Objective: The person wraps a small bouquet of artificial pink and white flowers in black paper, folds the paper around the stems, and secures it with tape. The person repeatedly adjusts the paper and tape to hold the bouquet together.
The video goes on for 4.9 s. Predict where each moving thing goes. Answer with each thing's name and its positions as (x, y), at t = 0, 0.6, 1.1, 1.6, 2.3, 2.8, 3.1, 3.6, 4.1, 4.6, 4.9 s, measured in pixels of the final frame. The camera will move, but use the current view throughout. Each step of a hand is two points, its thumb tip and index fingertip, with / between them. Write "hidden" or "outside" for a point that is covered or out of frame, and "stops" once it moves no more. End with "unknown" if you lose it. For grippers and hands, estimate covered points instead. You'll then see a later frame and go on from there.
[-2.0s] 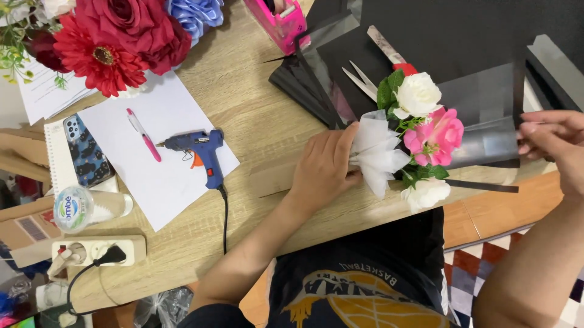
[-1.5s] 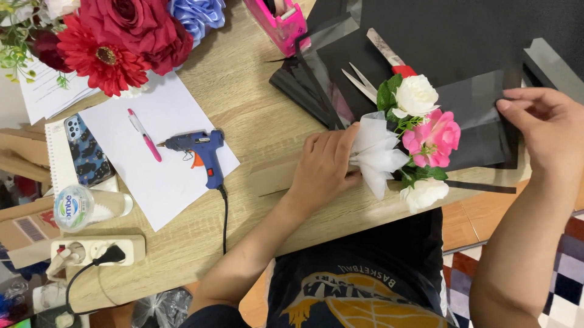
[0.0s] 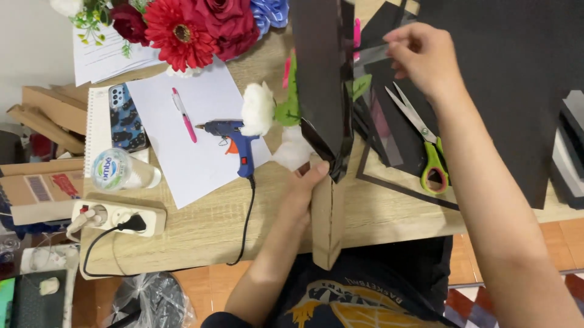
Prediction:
pink and white flower bouquet with cardboard handle: (306, 150) (307, 166) (300, 174) (301, 176) (304, 180) (297, 189) (302, 185) (305, 182) (332, 186) (339, 194) (347, 198)
black wrapping sheet with clear border: (322, 77) (321, 101) (307, 106) (308, 107) (310, 107) (299, 109) (304, 110) (314, 110) (361, 121) (378, 129) (396, 136)
small piece of clear tape: hidden hidden hidden hidden hidden hidden hidden hidden hidden (386, 267) (384, 254)
left hand: (327, 163)/(325, 154) (325, 183)/(338, 166) (318, 190)/(339, 172) (318, 192)/(341, 175) (320, 195)/(343, 177) (314, 206)/(336, 182) (319, 199)/(327, 172) (321, 196)/(346, 180) (343, 202)/(380, 194) (351, 210)/(383, 208) (358, 213)/(392, 215)
right hand: (393, 44)/(386, 41) (358, 18)/(359, 24) (361, 32)/(367, 41) (353, 52)/(362, 63) (350, 59)/(358, 72) (347, 57)/(356, 72) (341, 58)/(348, 70) (348, 53)/(348, 60) (410, 234)/(394, 228) (395, 266)/(386, 263) (395, 260)/(389, 255)

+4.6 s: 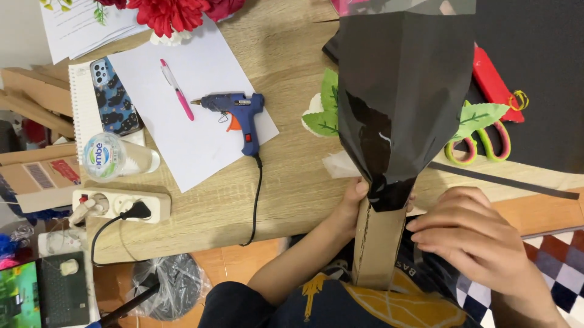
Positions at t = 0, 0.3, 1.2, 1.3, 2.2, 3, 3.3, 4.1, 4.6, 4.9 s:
pink and white flower bouquet with cardboard handle: (356, 169) (365, 173) (367, 171) (367, 170) (367, 173) (369, 177) (369, 177) (403, 141) (473, 160) (462, 160)
black wrapping sheet with clear border: (401, 91) (423, 97) (426, 99) (426, 100) (425, 101) (436, 104) (445, 106) (473, 45) (539, 38) (506, 41)
small piece of clear tape: (415, 248) (412, 234) (400, 216) (400, 214) (392, 212) (399, 218) (405, 218) hidden hidden hidden
left hand: (371, 186)/(406, 181) (379, 189)/(416, 188) (381, 183)/(405, 190) (381, 184)/(405, 190) (385, 188)/(403, 183) (385, 195)/(402, 185) (385, 193)/(398, 175) (427, 194)/(372, 133) (431, 192)/(420, 155) (423, 197)/(414, 166)
right hand: (425, 247)/(414, 243) (424, 239)/(418, 234) (410, 219)/(413, 220) (408, 219)/(413, 220) (394, 217)/(420, 217) (396, 220)/(443, 223) (413, 218)/(440, 217) (404, 219)/(433, 184) (439, 197)/(476, 175) (429, 203)/(452, 187)

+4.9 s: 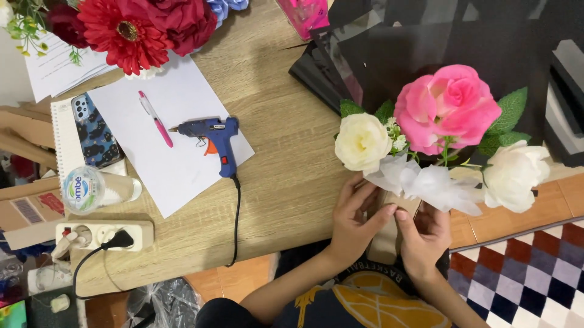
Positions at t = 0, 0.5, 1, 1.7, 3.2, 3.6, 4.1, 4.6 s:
pink and white flower bouquet with cardboard handle: (424, 169) (412, 165) (408, 170) (382, 154) (378, 135) (349, 146) (347, 162) (349, 174)
black wrapping sheet with clear border: (447, 59) (439, 56) (450, 72) (398, 46) (378, 33) (349, 80) (357, 94) (376, 96)
left hand: (389, 208)/(379, 178) (382, 202)/(372, 175) (375, 208)/(363, 186) (364, 196)/(351, 177) (380, 164)/(378, 151) (372, 155)/(368, 149) (356, 173)/(402, 171) (373, 183)/(377, 161)
right hand: (402, 211)/(421, 195) (392, 208)/(416, 205) (392, 209)/(410, 191) (382, 192)/(391, 171) (388, 185)/(404, 151) (389, 198)/(415, 156) (408, 191)/(416, 180) (404, 183)/(408, 156)

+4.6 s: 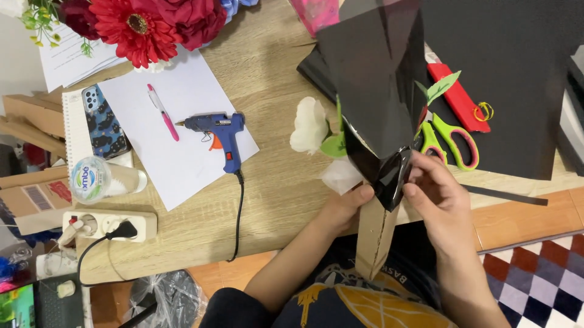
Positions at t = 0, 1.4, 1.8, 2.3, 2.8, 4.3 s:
pink and white flower bouquet with cardboard handle: (351, 173) (351, 156) (371, 158) (364, 151) (405, 177) (425, 172)
black wrapping sheet with clear border: (381, 96) (482, 102) (478, 149) (435, 137) (477, 113) (470, 111)
left hand: (375, 183)/(380, 162) (337, 161)/(387, 161) (363, 160)/(401, 183) (370, 176)/(378, 168) (407, 205)/(396, 172) (413, 207)/(386, 171)
right hand: (406, 184)/(411, 158) (411, 189)/(410, 198) (421, 202)/(408, 213) (516, 203)/(451, 186) (420, 203)/(432, 190) (411, 211)/(422, 193)

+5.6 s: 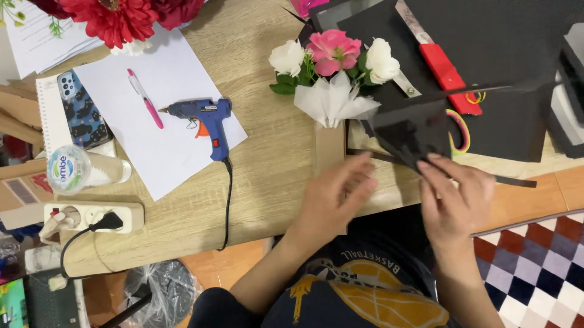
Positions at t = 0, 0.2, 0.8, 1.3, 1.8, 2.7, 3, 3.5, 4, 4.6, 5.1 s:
black wrapping sheet with clear border: (424, 123) (399, 123) (393, 99) (390, 99) (391, 94) (389, 93) (382, 87) (393, 86) (395, 110) (397, 114) (428, 107)
small piece of clear tape: hidden hidden hidden (393, 181) (392, 183) (408, 182) (481, 160) (403, 191) hidden hidden hidden
left hand: (375, 185)/(373, 155) (389, 180)/(387, 173) (382, 172)/(373, 159) (382, 169)/(392, 165) (383, 169)/(383, 154) (382, 173)/(384, 155) (364, 169)/(368, 156) (407, 199)/(404, 168) (385, 191)/(382, 192) (375, 159)/(381, 153) (415, 212)/(445, 204)
right hand: (427, 166)/(421, 164) (390, 182)/(388, 172) (388, 185)/(397, 187) (397, 181)/(402, 183) (385, 190)/(403, 181) (422, 178)/(421, 182) (487, 169)/(482, 179) (412, 195)/(414, 196) (449, 182)/(450, 181) (417, 217)/(425, 209) (412, 228)/(428, 176)

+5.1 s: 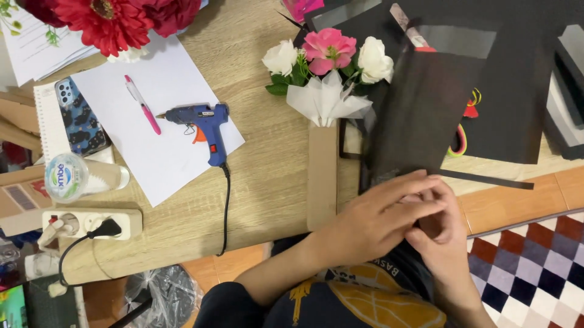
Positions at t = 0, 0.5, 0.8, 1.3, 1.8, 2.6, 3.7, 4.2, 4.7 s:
pink and white flower bouquet with cardboard handle: (326, 108) (326, 108) (314, 109) (382, 138) (406, 154) (403, 155) (400, 138) (395, 130) (404, 142)
black wrapping sheet with clear border: (424, 109) (448, 115) (451, 112) (460, 44) (425, 55) (435, 38) (420, 23) (414, 25) (437, 27)
left hand: (413, 214)/(443, 206) (346, 158)/(302, 124) (326, 152)/(296, 121) (371, 174)/(372, 143) (396, 191)/(376, 143) (370, 192)/(356, 159) (369, 177)/(354, 148) (372, 170)/(353, 144) (372, 179)/(364, 163)
right hand: (410, 230)/(426, 177) (473, 176)/(488, 159) (474, 173)/(506, 141) (436, 154)/(445, 139) (420, 166)/(427, 157) (388, 198)/(398, 181) (387, 181)/(404, 164) (378, 183)/(405, 159) (384, 191)/(406, 171)

